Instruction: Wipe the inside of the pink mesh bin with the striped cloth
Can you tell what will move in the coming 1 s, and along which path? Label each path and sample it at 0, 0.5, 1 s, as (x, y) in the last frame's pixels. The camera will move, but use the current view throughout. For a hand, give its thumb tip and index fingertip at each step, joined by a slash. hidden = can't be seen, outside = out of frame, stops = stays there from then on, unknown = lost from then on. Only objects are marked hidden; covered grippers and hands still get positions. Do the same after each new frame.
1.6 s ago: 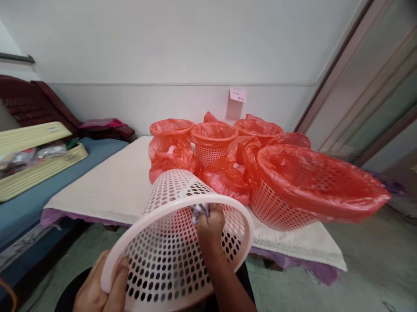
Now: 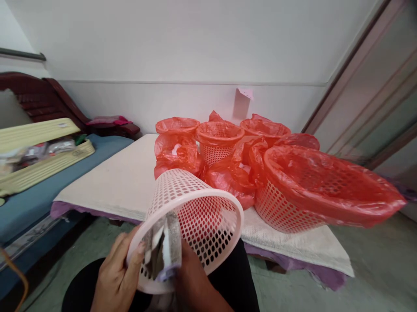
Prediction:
striped cloth: (163, 247) (191, 219) (182, 219)
left hand: (143, 247)/(146, 228) (141, 245)/(147, 228) (141, 238)/(147, 220)
right hand: (170, 263)/(161, 251) (202, 217)/(196, 202) (195, 220)/(188, 214)

